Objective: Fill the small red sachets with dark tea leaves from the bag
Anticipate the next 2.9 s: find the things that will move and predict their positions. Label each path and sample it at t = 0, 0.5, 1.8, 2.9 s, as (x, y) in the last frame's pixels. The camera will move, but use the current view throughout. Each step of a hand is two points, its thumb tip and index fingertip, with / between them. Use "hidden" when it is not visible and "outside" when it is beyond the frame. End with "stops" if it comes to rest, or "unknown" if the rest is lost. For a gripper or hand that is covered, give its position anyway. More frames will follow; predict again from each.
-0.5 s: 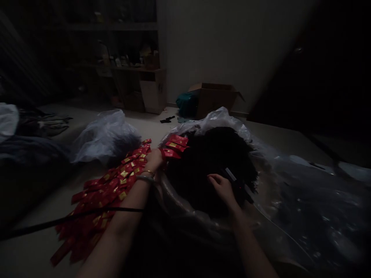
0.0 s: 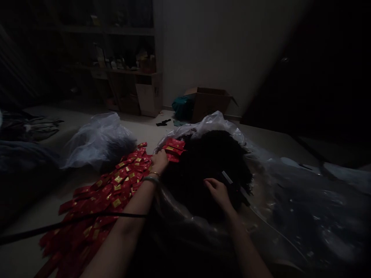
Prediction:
red sachet with gold label: (172, 158) (172, 158) (182, 143) hidden
left hand: (167, 157)/(164, 154) (157, 148)/(150, 138) (179, 151)/(181, 145) (153, 148)/(147, 133)

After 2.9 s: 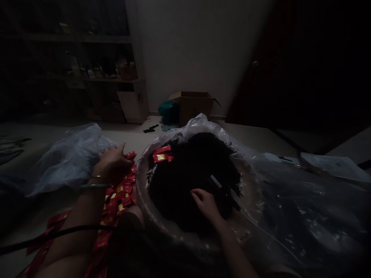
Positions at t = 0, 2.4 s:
red sachet with gold label: (163, 157) (193, 184)
left hand: (135, 161)/(128, 144) (138, 175)/(137, 161)
right hand: (193, 193)/(188, 193) (206, 181)/(206, 171)

